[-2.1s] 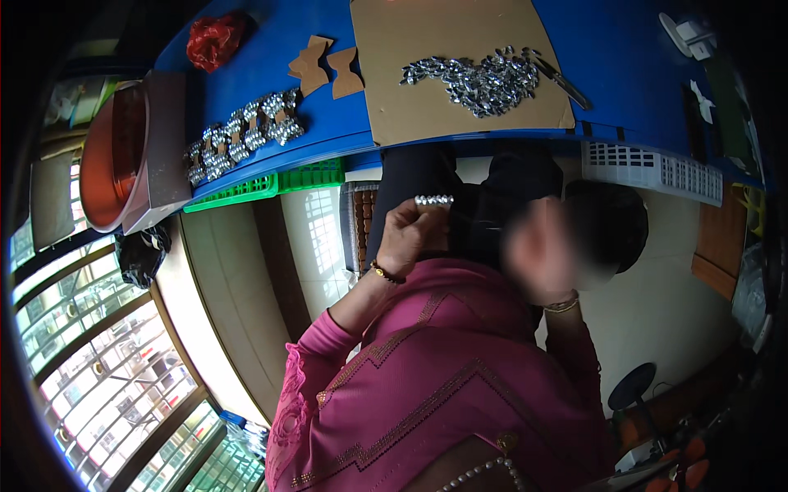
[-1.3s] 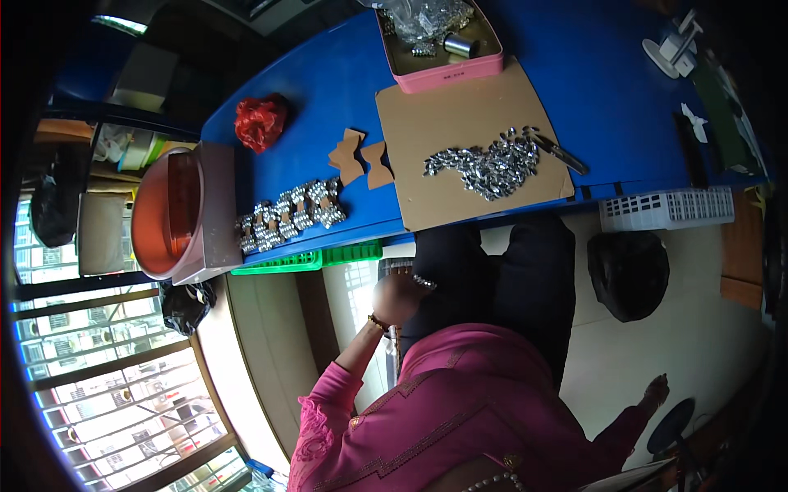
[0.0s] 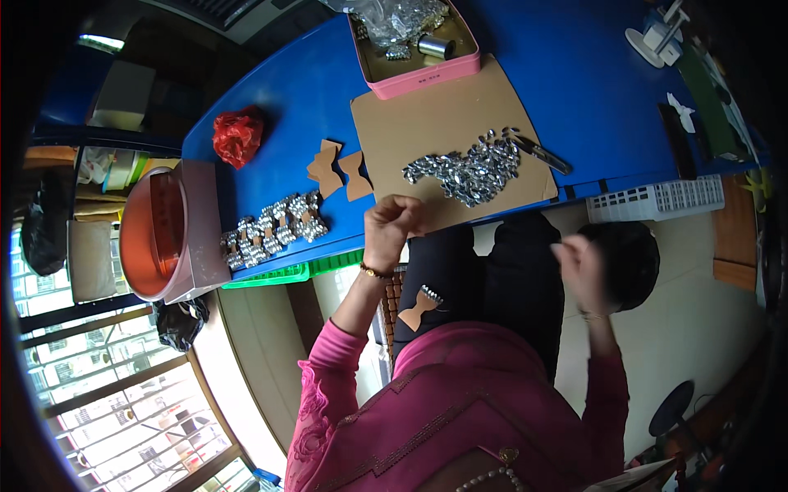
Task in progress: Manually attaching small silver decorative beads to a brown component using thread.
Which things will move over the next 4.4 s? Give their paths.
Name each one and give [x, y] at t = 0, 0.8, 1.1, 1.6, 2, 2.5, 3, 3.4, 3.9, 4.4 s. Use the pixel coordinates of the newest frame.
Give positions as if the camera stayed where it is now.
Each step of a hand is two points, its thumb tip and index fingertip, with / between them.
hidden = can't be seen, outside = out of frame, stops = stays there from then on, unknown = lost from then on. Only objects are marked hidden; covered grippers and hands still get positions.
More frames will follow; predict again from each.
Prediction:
fine needle with thread: hidden [466, 241] [466, 240] [462, 232] [459, 225] [455, 217] [457, 215] [457, 217] [463, 221] hidden
left hand: [412, 208]/[415, 206] [451, 242]/[457, 235] [455, 242]/[458, 236] [469, 255]/[471, 249] [412, 186]/[409, 179] [429, 204]/[436, 210] [441, 211]/[452, 215] [439, 214]/[453, 212] [457, 226]/[458, 224] [446, 223]/[447, 219]
right hand: [559, 249]/[561, 249] [474, 244]/[470, 241] [475, 244]/[473, 241] [472, 233]/[477, 232] [481, 235]/[482, 238] [469, 225]/[467, 217] [467, 225]/[463, 214] [466, 229]/[462, 218] [465, 231]/[468, 230] [486, 214]/[488, 215]

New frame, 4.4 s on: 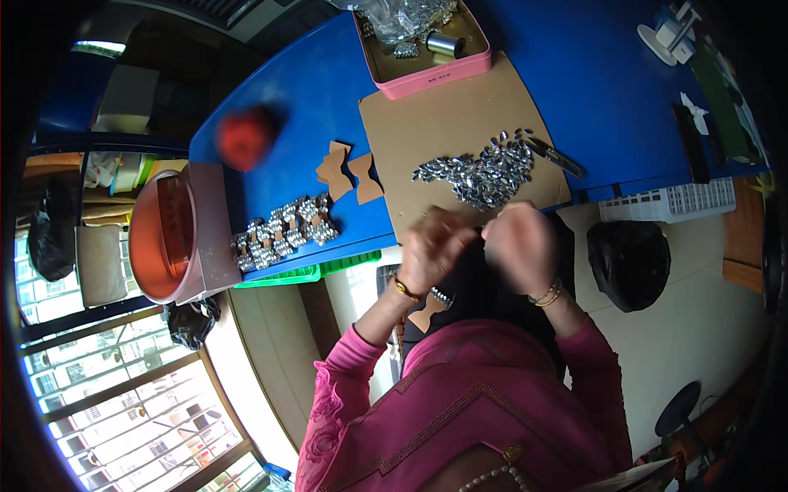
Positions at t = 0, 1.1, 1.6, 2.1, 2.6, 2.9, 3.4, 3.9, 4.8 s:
small silver bead: hidden [459, 217] [460, 221] [477, 232] hidden hidden hidden hidden hidden
left hand: [457, 227]/[458, 223] [449, 220]/[454, 218] [455, 224]/[456, 222] [467, 235]/[468, 231] [409, 177]/[409, 170] [422, 192]/[422, 187] [452, 218]/[451, 211] [460, 225]/[458, 219] [424, 176]/[424, 168]
right hand: [499, 221]/[501, 221] [476, 227]/[470, 218] [478, 227]/[474, 223] [475, 237]/[478, 235] [476, 235]/[479, 236] [476, 224]/[476, 220] [475, 228]/[468, 215] [475, 227]/[473, 223] [474, 230]/[477, 230]

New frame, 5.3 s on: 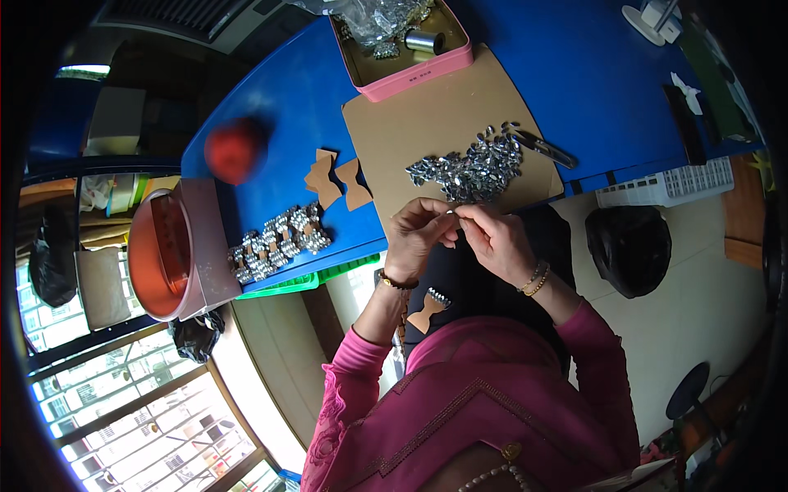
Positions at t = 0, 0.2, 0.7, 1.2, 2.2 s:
fine needle with thread: [456, 212] [453, 212] [460, 218] [458, 221] [454, 228]
left hand: [446, 216]/[449, 211] [443, 215]/[446, 209] [453, 220]/[454, 214] [424, 203]/[425, 197] [444, 230]/[444, 224]

